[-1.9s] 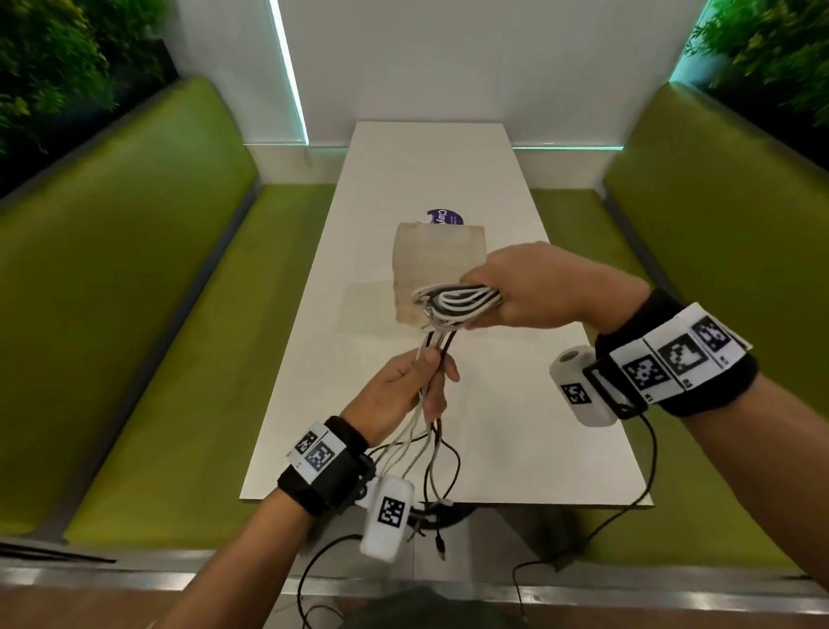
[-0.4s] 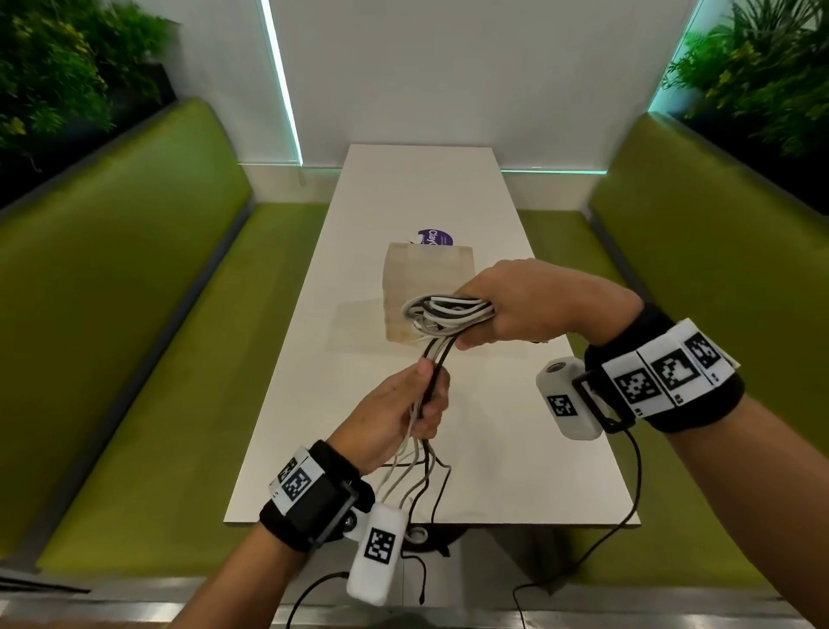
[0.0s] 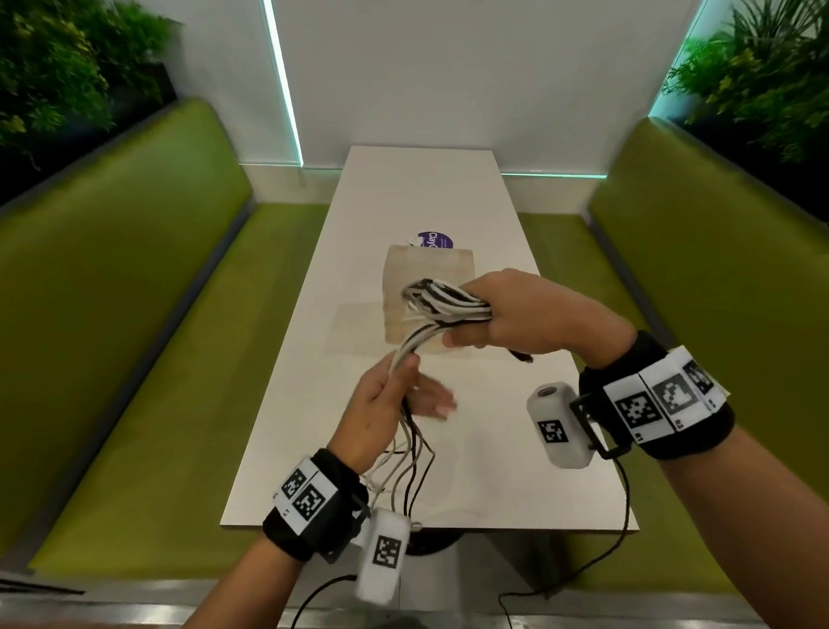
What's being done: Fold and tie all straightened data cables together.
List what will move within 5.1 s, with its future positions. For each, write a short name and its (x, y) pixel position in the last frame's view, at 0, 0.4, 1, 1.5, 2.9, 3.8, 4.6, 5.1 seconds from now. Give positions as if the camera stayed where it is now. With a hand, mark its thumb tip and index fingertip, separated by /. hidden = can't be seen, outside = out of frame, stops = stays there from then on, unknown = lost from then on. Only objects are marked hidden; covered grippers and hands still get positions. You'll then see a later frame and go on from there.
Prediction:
bundle of black and white data cables: (444, 307) (410, 350) (407, 351) (411, 359) (514, 272) (441, 425) (458, 363) (467, 307)
left hand: (417, 354)/(431, 370) (368, 307)/(401, 306) (438, 333)/(424, 307) (450, 337)/(427, 322) (422, 368)/(422, 406) (474, 410)/(480, 419) (456, 409)/(459, 416) (427, 374)/(435, 397)
right hand: (443, 339)/(459, 335) (386, 400)/(392, 358) (398, 397)/(390, 382) (393, 393)/(400, 401) (472, 301)/(491, 312) (462, 404)/(458, 398) (474, 375)/(472, 359) (475, 335)/(483, 321)

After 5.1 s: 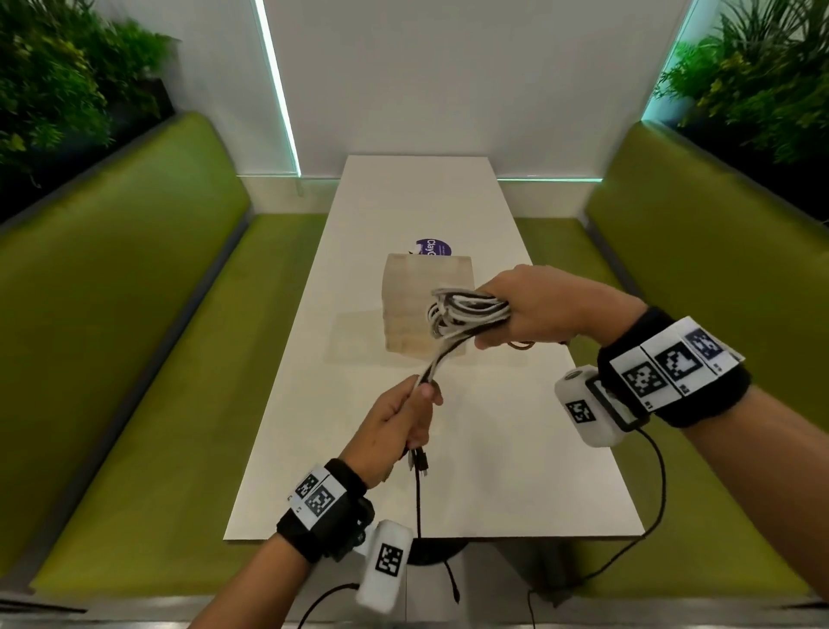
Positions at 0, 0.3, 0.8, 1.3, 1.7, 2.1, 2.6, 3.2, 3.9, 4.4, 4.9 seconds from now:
bundle of black and white data cables: (466, 315) (440, 344) (422, 368) (418, 386) (412, 380) (428, 386) (493, 315) (440, 364) (452, 350) (494, 326) (448, 362)
left hand: (428, 383)/(437, 406) (390, 339)/(420, 339) (380, 347)/(414, 335) (440, 359)/(438, 335) (422, 338)/(408, 346) (440, 338)/(433, 340) (417, 405)/(428, 422) (396, 337)/(415, 329) (458, 363)/(427, 309) (410, 392)/(424, 391) (424, 365)/(380, 326)
right hand: (475, 343)/(483, 328) (420, 373)/(422, 364) (399, 409)/(402, 392) (408, 427)/(407, 412) (388, 415)/(400, 365) (410, 416)/(416, 411) (458, 342)/(461, 341) (409, 391)/(410, 374) (425, 376)/(421, 360) (453, 343)/(456, 343) (420, 392)/(411, 364)

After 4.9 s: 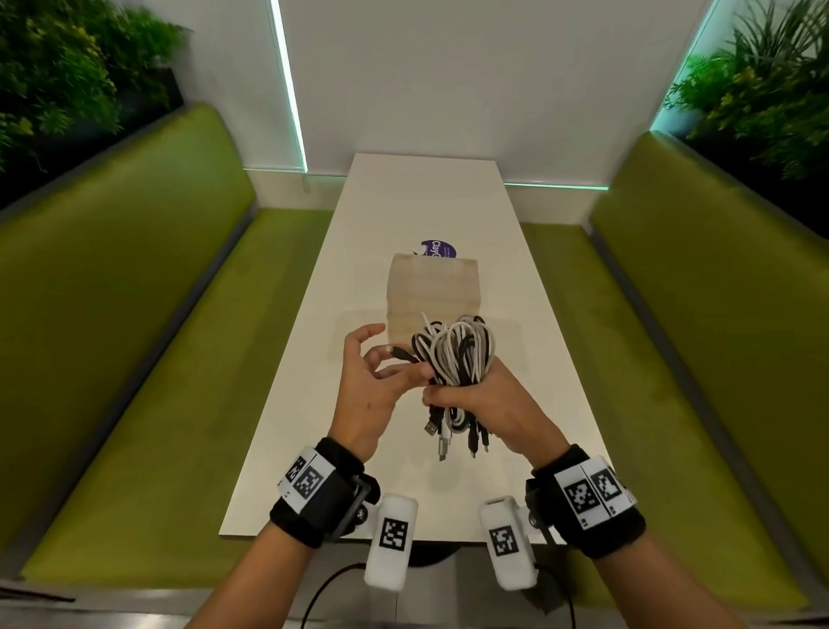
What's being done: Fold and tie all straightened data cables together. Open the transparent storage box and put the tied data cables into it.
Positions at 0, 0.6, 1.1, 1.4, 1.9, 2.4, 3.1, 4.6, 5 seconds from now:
bundle of black and white data cables: (455, 366) (419, 386) (373, 369) (352, 358) (368, 386) (377, 411) (375, 412) (440, 429) (416, 456)
transparent storage box with drawers: (433, 296) (433, 296) (433, 296) (430, 294) (434, 347) (431, 368) (435, 375) (440, 367) (437, 377)
left hand: (430, 368)/(387, 327) (445, 358)/(435, 349) (391, 339)/(383, 326) (371, 329)/(370, 312) (394, 359)/(394, 343) (412, 388)/(407, 375) (413, 389)/(407, 376) (410, 377)/(418, 328) (431, 409)/(439, 367)
right hand: (425, 395)/(417, 366) (396, 427)/(393, 418) (405, 370)/(403, 336) (410, 318)/(414, 291) (440, 396)/(433, 346) (456, 399)/(450, 372) (436, 515)/(431, 514) (415, 449)/(414, 433) (433, 471)/(437, 473)

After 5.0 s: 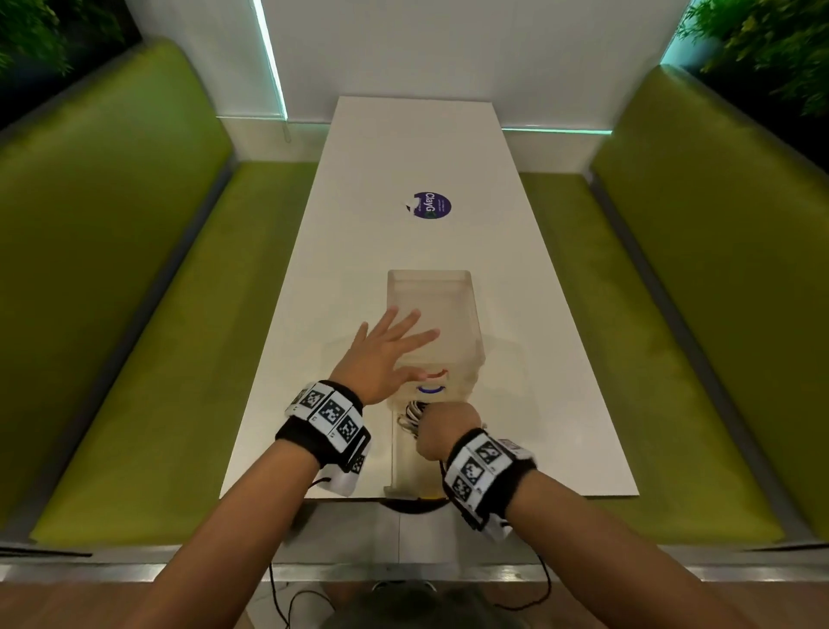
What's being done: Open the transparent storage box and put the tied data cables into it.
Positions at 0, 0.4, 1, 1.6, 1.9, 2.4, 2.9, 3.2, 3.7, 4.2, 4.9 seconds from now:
bundle of black and white data cables: (414, 418) (408, 405) (408, 419) (427, 412) (430, 416) (419, 406) (424, 402) (420, 399) (414, 395) (407, 391) (403, 390)
transparent storage box with drawers: (435, 337) (431, 332) (424, 330) (426, 328) (427, 327) (423, 328) stops
left hand: (429, 371)/(437, 327) (424, 363)/(434, 325) (422, 356)/(430, 321) (421, 358)/(431, 320) (422, 359)/(432, 321) (416, 358)/(430, 321) (420, 444)/(426, 421) (420, 435)/(424, 413) (410, 351)/(426, 315) stops
right hand: (432, 431)/(436, 433) (413, 424)/(423, 410) (403, 434)/(422, 397) (422, 481)/(412, 403) (429, 480)/(415, 429) (423, 449)/(415, 430) (435, 421)/(431, 424) (437, 458)/(425, 416) (432, 427)/(425, 401) (438, 407)/(427, 404) (437, 430)/(427, 416)

